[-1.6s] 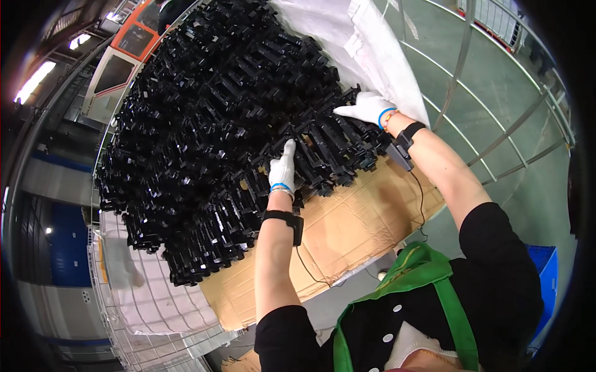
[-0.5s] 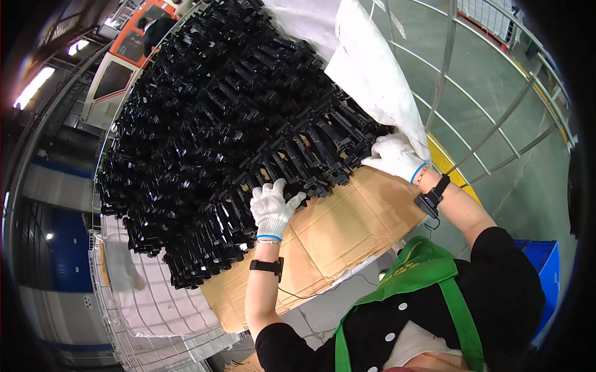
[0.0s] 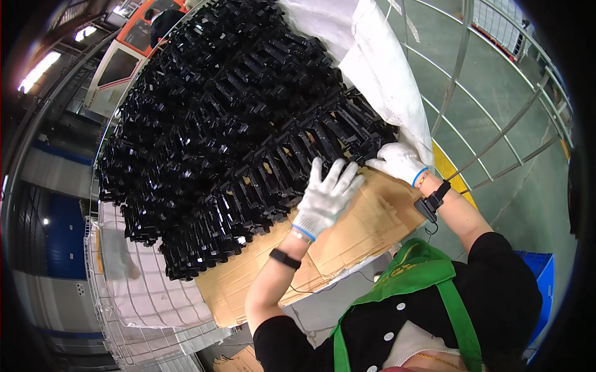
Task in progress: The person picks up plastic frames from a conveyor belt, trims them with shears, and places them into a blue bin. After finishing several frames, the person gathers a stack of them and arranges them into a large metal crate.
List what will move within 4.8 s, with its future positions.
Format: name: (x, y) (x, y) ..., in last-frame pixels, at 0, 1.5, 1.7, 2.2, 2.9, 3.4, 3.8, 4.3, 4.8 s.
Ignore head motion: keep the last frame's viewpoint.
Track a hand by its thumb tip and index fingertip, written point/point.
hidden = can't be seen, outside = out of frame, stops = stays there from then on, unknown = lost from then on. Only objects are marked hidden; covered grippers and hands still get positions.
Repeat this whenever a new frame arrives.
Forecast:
stack of black plastic frames: (337, 141) (323, 143) (323, 143) (323, 143) hidden hidden hidden hidden hidden
left hand: (347, 200)/(355, 172) (341, 210)/(328, 187) (345, 196)/(333, 173) (371, 263)/(358, 245) (407, 359)/(395, 361) outside outside unknown
right hand: (369, 165)/(386, 164) (362, 170)/(374, 170) (359, 161)/(369, 162) (367, 235)/(377, 225) outside outside outside outside outside

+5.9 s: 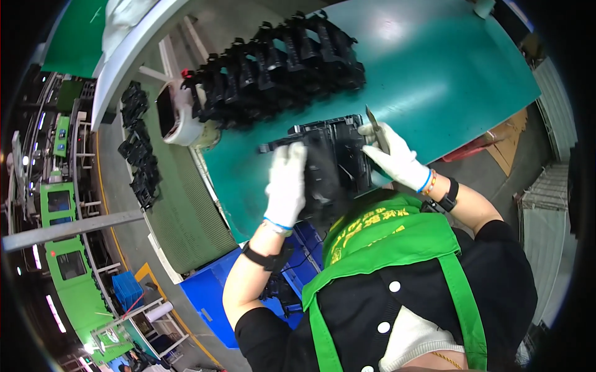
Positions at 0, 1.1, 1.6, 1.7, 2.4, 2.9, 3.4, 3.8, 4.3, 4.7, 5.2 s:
metal shears: (376, 128) (360, 105) (356, 86) (370, 89) (355, 129) (384, 144) (403, 152) (461, 114) (478, 101) (477, 90) (469, 84)
black plastic frame: (312, 177) (333, 167) (318, 167) (300, 163) (284, 148) (338, 154) (389, 124) (431, 92) (453, 68) (454, 59) (444, 55)
black plastic frame: (343, 149) (266, 162) (266, 162) (266, 162) (266, 162) (266, 162) (263, 160) (266, 170) (400, 66) (356, 46) (361, 44)
left hand: (307, 156)/(293, 145) (306, 155)/(312, 130) (296, 166)/(290, 150) (285, 175)/(283, 163) (278, 172)/(283, 166) (318, 164)/(319, 159) (265, 162)/(258, 152) (242, 183)/(229, 160) (386, 73)/(378, 45) (349, 31)/(346, 22) (387, 36)/(382, 17)
right hand: (365, 150)/(361, 131) (382, 110)/(362, 96) (372, 96)/(355, 80) (374, 108)/(360, 88) (352, 141)/(344, 118) (381, 157)/(372, 134) (412, 159)/(396, 145) (449, 137)/(446, 117) (462, 118)/(461, 101) (454, 102)/(457, 86) (447, 102)/(448, 83)

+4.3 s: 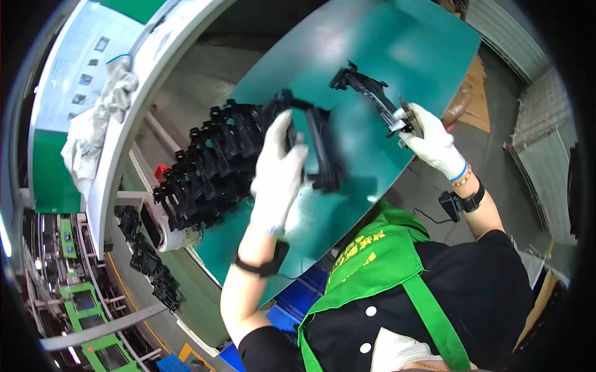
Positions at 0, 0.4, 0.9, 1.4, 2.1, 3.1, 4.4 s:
metal shears: (410, 115) (404, 104) (393, 104) (412, 96) (314, 108) (312, 167) (293, 245)
black plastic frame: (371, 96) (368, 84) (355, 88) (368, 82) (290, 99) (280, 114) (280, 114)
black plastic frame: (305, 141) (279, 115) (281, 113) (273, 118) stops
black plastic frame: (166, 290) (166, 290) (166, 290) (166, 290) (166, 290) (166, 290) (180, 320)
black plastic frame: (144, 258) (144, 258) (144, 258) (144, 258) (144, 258) (144, 258) (189, 302)
left hand: (302, 146)/(288, 116) (267, 103)/(263, 93) (297, 97)/(287, 77) (305, 139)/(307, 135) (330, 334)/(335, 334) (201, 295)/(198, 298) (204, 315)/(202, 311)
right hand: (405, 135)/(397, 118) (391, 122)/(388, 103) (383, 128)/(377, 108) (398, 122)/(393, 101) (313, 124)/(307, 109) (312, 162)/(290, 152) (298, 254)/(278, 244)

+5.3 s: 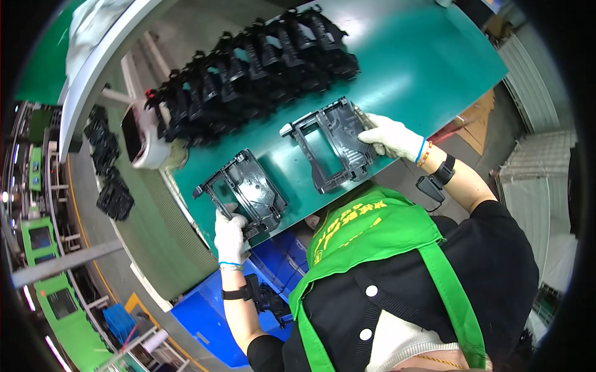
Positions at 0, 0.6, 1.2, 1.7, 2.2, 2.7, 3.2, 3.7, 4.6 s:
metal shears: (365, 119) (437, 71) (290, 165) (290, 135) (247, 149) (254, 154) (296, 163) (292, 162) (446, 92)
black plastic frame: (244, 191) (262, 177) (263, 184) (248, 198) (223, 202) (232, 189) (250, 185) (254, 185) (392, 50)
black plastic frame: (331, 145) (409, 87) (403, 92) (403, 92) (403, 92) (403, 92) (403, 92) (403, 92) (431, 66)
left hand: (240, 220)/(235, 206) (246, 195)/(239, 188) (247, 197)/(240, 193) (240, 199)/(241, 187) (239, 194)/(216, 178) (251, 194)/(227, 173) (289, 182)/(264, 161) (289, 181)/(267, 158) (392, 59)/(373, 32)
right hand: (361, 137)/(353, 124) (436, 71)/(437, 51) (308, 161)/(295, 150) (302, 150)/(293, 134) (263, 163)/(256, 142) (264, 161)/(261, 145) (291, 173)/(297, 179) (287, 177)/(293, 179) (433, 100)/(435, 84)

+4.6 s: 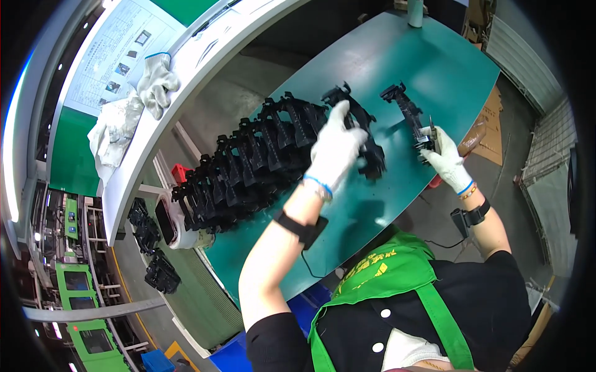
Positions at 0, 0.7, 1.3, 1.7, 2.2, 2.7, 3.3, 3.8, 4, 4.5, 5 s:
metal shears: (434, 137) (360, 125) (282, 259) (264, 263) (269, 244) (272, 239) (262, 262) (267, 305) (292, 293) (355, 210) (373, 192)
black plastic frame: (357, 130) (322, 126) (322, 126) (322, 126) (322, 126) (322, 126) (322, 126) (322, 126) (322, 126) (322, 126) hidden
black plastic frame: (410, 119) (334, 114) hidden hidden hidden hidden hidden hidden hidden (339, 128) hidden
black plastic frame: hidden hidden (307, 345) (307, 345) (313, 341) (324, 333) outside outside (265, 362) (245, 290) (253, 283)
black plastic frame: hidden hidden (322, 360) (322, 360) (322, 360) (322, 360) (301, 347) (276, 354) (282, 323) (333, 232) (344, 208)
left hand: (362, 134)/(344, 105) (320, 176)/(315, 169) (292, 330)/(285, 327) (315, 341)/(314, 343) (315, 332)/(313, 337) (313, 327)/(322, 325) (278, 368)/(284, 367) outside (253, 350)/(261, 346) (204, 294)/(217, 283) (228, 303)/(238, 293)
right hand: (422, 150)/(421, 131) (362, 142)/(350, 118) (288, 257)/(265, 262) (264, 258)/(251, 265) (268, 239)/(259, 244) (271, 234)/(263, 238) (263, 259)/(254, 265) (281, 318)/(270, 306) (291, 309)/(283, 296) (348, 224)/(341, 210) (363, 201)/(362, 190)

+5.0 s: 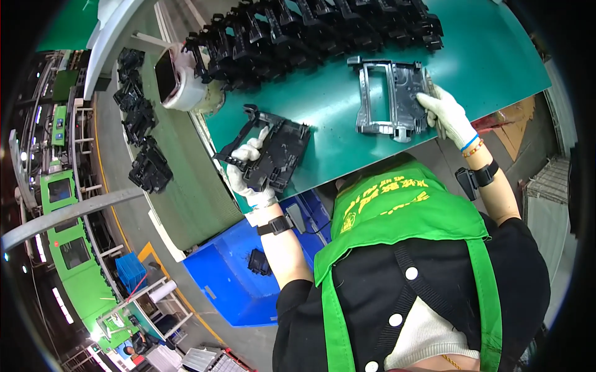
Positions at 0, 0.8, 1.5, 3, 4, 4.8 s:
metal shears: (430, 91) (306, 145) (300, 118) (317, 127) (360, 113) (482, 129)
black plastic frame: (268, 149) (274, 148) (263, 154) (272, 151) (246, 142) (360, 104)
black plastic frame: (391, 98) (393, 85) (393, 85) (393, 85) (393, 85) (454, 92)
left hand: (226, 174)/(245, 160) (258, 164)/(243, 157) (256, 171)/(232, 167) (297, 181)/(301, 159) (261, 162)/(236, 153) (328, 141)/(326, 120)
right hand: (419, 94)/(416, 86) (318, 154)/(314, 133) (307, 134)/(313, 120) (308, 131)/(319, 142) (374, 127)/(361, 109) (474, 144)/(474, 126)

